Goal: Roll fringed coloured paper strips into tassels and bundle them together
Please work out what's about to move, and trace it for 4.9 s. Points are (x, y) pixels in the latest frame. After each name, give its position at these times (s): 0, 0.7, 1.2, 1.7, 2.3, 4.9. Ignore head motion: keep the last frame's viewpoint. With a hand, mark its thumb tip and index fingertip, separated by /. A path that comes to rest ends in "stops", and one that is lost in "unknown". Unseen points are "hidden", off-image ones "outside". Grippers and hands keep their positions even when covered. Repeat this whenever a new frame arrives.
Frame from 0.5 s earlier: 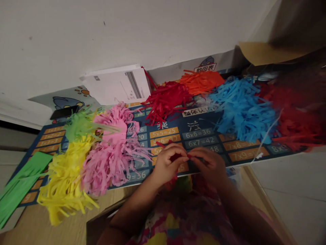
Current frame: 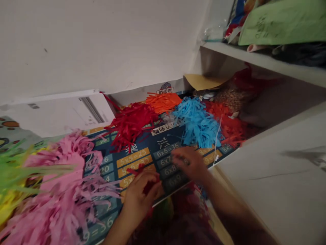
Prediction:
red paper tassel: (147, 189) (144, 216) (138, 243) (132, 234) (133, 234) hidden
white string: (218, 136) (215, 148) (157, 174) (148, 179) (149, 188) hidden
left hand: (157, 181)/(156, 184) (154, 186)/(153, 186) (151, 208)/(152, 205) (129, 208)/(127, 199) (133, 205)/(131, 198) (78, 183)/(87, 177)
right hand: (181, 151)/(178, 149) (205, 132)/(205, 134) (146, 178)/(151, 178) (144, 192)/(147, 196) (142, 209)/(142, 208) (147, 164)/(145, 158)

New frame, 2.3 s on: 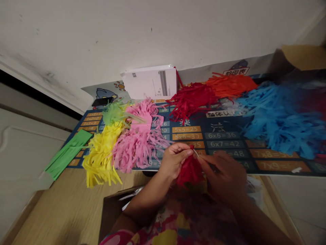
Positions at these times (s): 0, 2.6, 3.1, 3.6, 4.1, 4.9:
pink fringed paper strip: hidden (152, 125) (145, 123) stops
left hand: (195, 152)/(188, 150) (152, 127)/(156, 126) (143, 126)/(146, 127) (144, 125)/(146, 126) (151, 126)/(145, 126) (146, 124)/(145, 126)
right hand: (201, 159)/(197, 159) (200, 135)/(197, 130) (165, 138)/(163, 138) (157, 135)/(156, 135) (156, 131)/(156, 132) (150, 135)/(148, 125)

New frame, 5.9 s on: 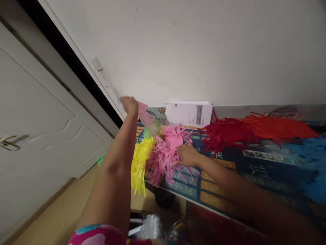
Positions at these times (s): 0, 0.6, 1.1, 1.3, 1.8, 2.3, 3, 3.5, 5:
pink fringed paper strip: (144, 114) (213, 161) (237, 187) (241, 182) (233, 190) (233, 187) (229, 183) (230, 183) (227, 177)
left hand: (144, 95)/(142, 94) (201, 175)/(207, 173) (227, 204)/(233, 200) (234, 207)/(239, 200) (223, 196)/(229, 194) (222, 185)/(220, 187) (218, 175)/(216, 176) (217, 176)/(216, 177) (213, 172)/(209, 177)
right hand: (173, 165)/(176, 155) (219, 199)/(212, 198) (262, 193)/(264, 186) (235, 194)/(229, 183) (245, 206)/(235, 197) (245, 187)/(244, 190) (240, 176)/(244, 184) stops

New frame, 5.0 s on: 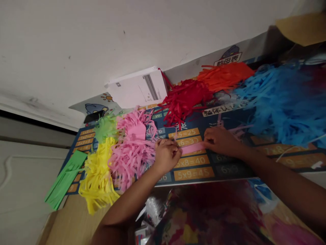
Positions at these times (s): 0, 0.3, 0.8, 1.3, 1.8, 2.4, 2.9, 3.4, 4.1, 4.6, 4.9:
pink fringed paper strip: (193, 148) (192, 148) (193, 147) (191, 147) (190, 146) (191, 146) (189, 146) (189, 146) (187, 146) (190, 150) (219, 194)
left hand: (180, 149)/(177, 156) (180, 149)/(177, 155) (183, 155)/(186, 151) (181, 152)/(185, 149) (178, 147)/(178, 149) (178, 149)/(181, 149) (182, 150)/(184, 148) (179, 151)/(178, 152) (182, 150)/(189, 150) (188, 151)/(188, 149) (195, 173)/(198, 170)
right hand: (202, 142)/(207, 146) (201, 142)/(208, 145) (204, 144)/(203, 144) (203, 148)/(204, 146) (201, 141)/(204, 143) (202, 141)/(203, 141) (198, 141)/(201, 143) (200, 142)/(202, 142) (197, 143)/(195, 146) (193, 148)/(195, 152) (201, 176)/(202, 173)

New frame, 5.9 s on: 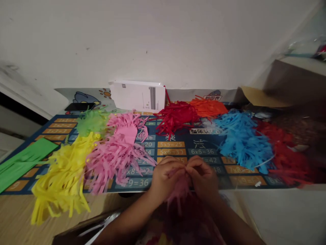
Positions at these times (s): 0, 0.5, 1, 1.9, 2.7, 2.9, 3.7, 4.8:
pink fringed paper strip: (180, 187) (169, 185) (170, 187) (179, 180) (174, 185) (172, 187) (180, 186) (180, 185)
white string: (264, 163) (264, 163) (264, 163) (264, 163) (264, 163) (264, 163) (264, 163) (281, 161)
left hand: (185, 168)/(186, 170) (176, 164)/(174, 161) (180, 165)/(181, 166) (185, 173)/(185, 175) (187, 177)/(187, 170) (185, 172)/(185, 171) (188, 172)/(192, 173) (186, 170)/(184, 172)
right hand: (188, 165)/(190, 170) (199, 129)/(198, 132) (183, 168)/(184, 163) (188, 174)/(185, 175) (187, 172)/(186, 170) (188, 172)/(187, 169) (194, 172)/(192, 169) (299, 144)/(296, 149)

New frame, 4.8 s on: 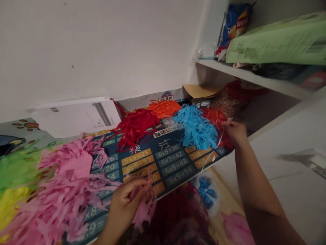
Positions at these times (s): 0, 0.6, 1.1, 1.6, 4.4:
pink fringed paper strip: (144, 204) (142, 230) (135, 223) (131, 228) hidden
white string: (221, 138) (155, 173) (161, 171) (140, 192) hidden
light green fringed paper strip: (21, 169) (21, 169) (21, 169) (21, 169) outside
left hand: (147, 185)/(148, 187) (157, 189)/(157, 193) (143, 198)/(144, 196) (131, 195)/(132, 191) outside
right hand: (225, 123)/(225, 126) (159, 158)/(160, 159) (159, 156)/(163, 159) (144, 194)/(145, 198) unknown

